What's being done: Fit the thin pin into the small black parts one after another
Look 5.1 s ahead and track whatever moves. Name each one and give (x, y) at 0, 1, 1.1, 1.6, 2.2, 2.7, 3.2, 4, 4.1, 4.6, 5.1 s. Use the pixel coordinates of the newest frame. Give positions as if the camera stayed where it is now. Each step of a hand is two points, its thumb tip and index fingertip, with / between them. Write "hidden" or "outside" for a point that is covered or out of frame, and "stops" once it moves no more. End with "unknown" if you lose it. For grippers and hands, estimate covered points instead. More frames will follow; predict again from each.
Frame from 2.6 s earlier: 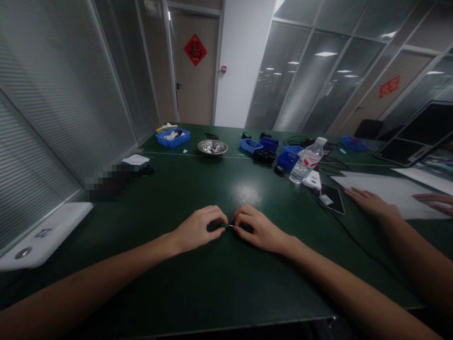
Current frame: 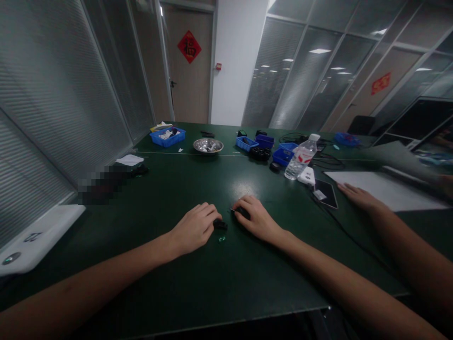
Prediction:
small black plastic part: (219, 225) (189, 187) (169, 175) (159, 173) (145, 171) (145, 171) hidden hidden hidden hidden hidden
tiny green insert: (222, 238) (222, 238) (222, 238) (222, 238) (223, 239) (202, 195) (150, 175) hidden hidden hidden hidden
left hand: (215, 223)/(223, 222) (193, 190)/(196, 184) (173, 177)/(174, 173) (164, 174)/(163, 167) (226, 245)/(226, 240) (200, 198)/(201, 194) (151, 176)/(147, 174) (150, 178)/(149, 175) (151, 179)/(150, 177) (147, 173)/(143, 172) (150, 176)/(146, 174)

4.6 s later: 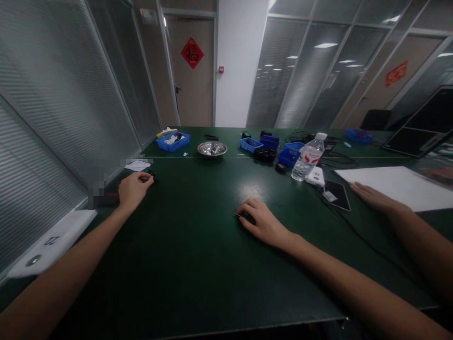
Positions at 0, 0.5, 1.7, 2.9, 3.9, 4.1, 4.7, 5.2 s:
left hand: (153, 177)/(149, 177) (156, 180)/(153, 179) (155, 180)/(155, 179) (157, 179)/(155, 173) stops

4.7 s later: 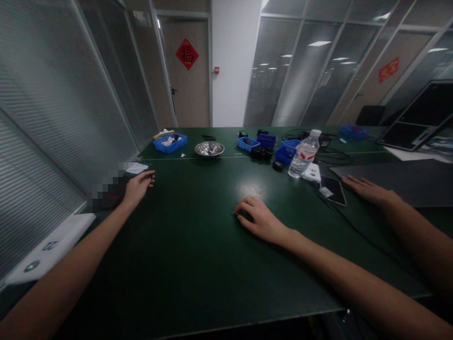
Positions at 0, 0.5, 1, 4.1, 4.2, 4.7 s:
thin metal pin tool with dark handle: (244, 214) (244, 214) (244, 215) (243, 224) stops
right hand: (241, 218)/(236, 213) (241, 218)/(236, 213) (241, 218)/(236, 213) (259, 317)/(239, 307) (248, 257)/(234, 250) (246, 230)/(245, 223)

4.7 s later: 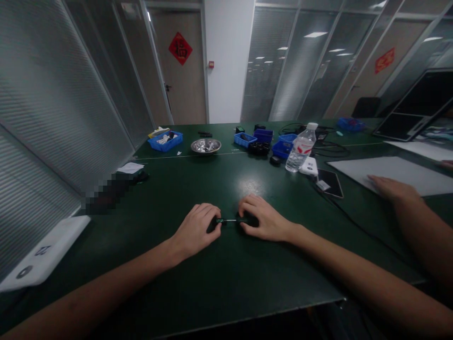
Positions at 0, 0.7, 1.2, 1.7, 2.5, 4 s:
right hand: (244, 226)/(243, 219) (243, 227)/(242, 220) (242, 226)/(241, 220) (242, 227)/(241, 219) (241, 229)/(238, 225) (239, 229)/(237, 227)

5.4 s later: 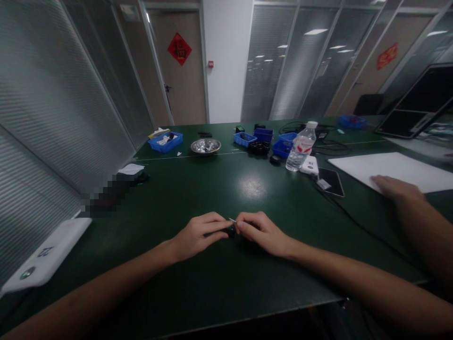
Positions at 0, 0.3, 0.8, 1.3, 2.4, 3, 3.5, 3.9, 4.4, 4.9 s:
thin metal pin tool with dark handle: (241, 226) (247, 213) (254, 198) (253, 215) (259, 203) stops
small black plastic part: (225, 231) (222, 226) (219, 226) (218, 225) hidden (220, 220) (220, 220) (217, 219) (187, 196) (142, 182)
tiny green insert: (233, 232) (238, 230) (245, 227) (245, 227) (240, 227) (226, 235) (228, 235) (223, 223) (193, 197) (151, 180)
left hand: (224, 237)/(236, 223) (224, 231)/(234, 221) (224, 230)/(231, 222) (221, 228)/(231, 220) (228, 245)/(242, 228) (221, 232)/(230, 223) (226, 239)/(227, 234) (219, 227)/(221, 222) (191, 200)/(192, 197) (151, 182)/(149, 181)
right hand: (237, 225)/(239, 236) (239, 214)/(241, 224) (249, 196)/(248, 204) (250, 229)/(248, 223) (247, 205)/(257, 210) stops

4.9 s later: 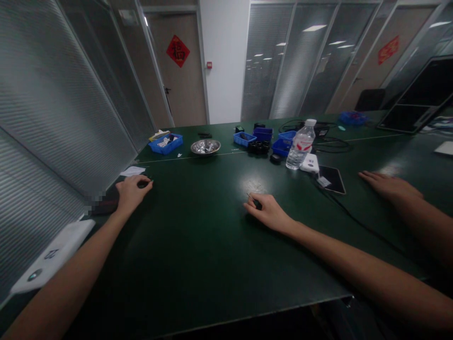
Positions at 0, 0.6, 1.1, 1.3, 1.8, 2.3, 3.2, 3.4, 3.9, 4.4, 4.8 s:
left hand: (151, 184)/(150, 183) (149, 182)/(145, 183) (149, 182)/(147, 183) (152, 184)/(151, 183) (152, 183)/(154, 176) (154, 186)/(155, 181) (142, 179)/(139, 173) (143, 179)/(141, 173) (145, 178)/(144, 172) stops

